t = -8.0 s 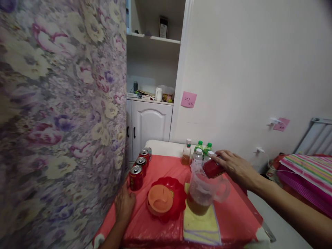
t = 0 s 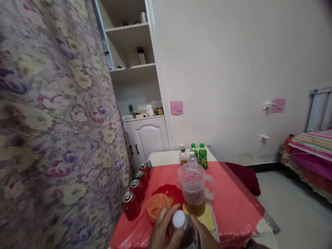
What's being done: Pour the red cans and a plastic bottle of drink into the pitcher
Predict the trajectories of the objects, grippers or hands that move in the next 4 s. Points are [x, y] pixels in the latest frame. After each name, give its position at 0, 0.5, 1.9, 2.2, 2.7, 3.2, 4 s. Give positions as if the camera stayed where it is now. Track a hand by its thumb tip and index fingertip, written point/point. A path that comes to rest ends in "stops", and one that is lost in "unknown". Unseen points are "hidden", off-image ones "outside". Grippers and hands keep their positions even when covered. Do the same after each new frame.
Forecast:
clear plastic bottle of brown drink with a white label: [185, 235] [185, 238] [186, 243] [186, 243] [186, 241] stops
white bottle cap: [179, 219] [176, 225] [175, 226] [175, 226] [149, 211] [140, 235] [144, 230]
left hand: [179, 228]/[176, 210] [181, 229]/[177, 220] [181, 228]/[178, 222] [180, 231]/[178, 217] [150, 211]/[154, 215] [145, 232]/[140, 228] [146, 234]/[146, 223]

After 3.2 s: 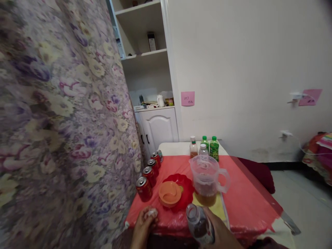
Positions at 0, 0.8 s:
right hand: outside/[192, 213] [196, 245]/[190, 215]

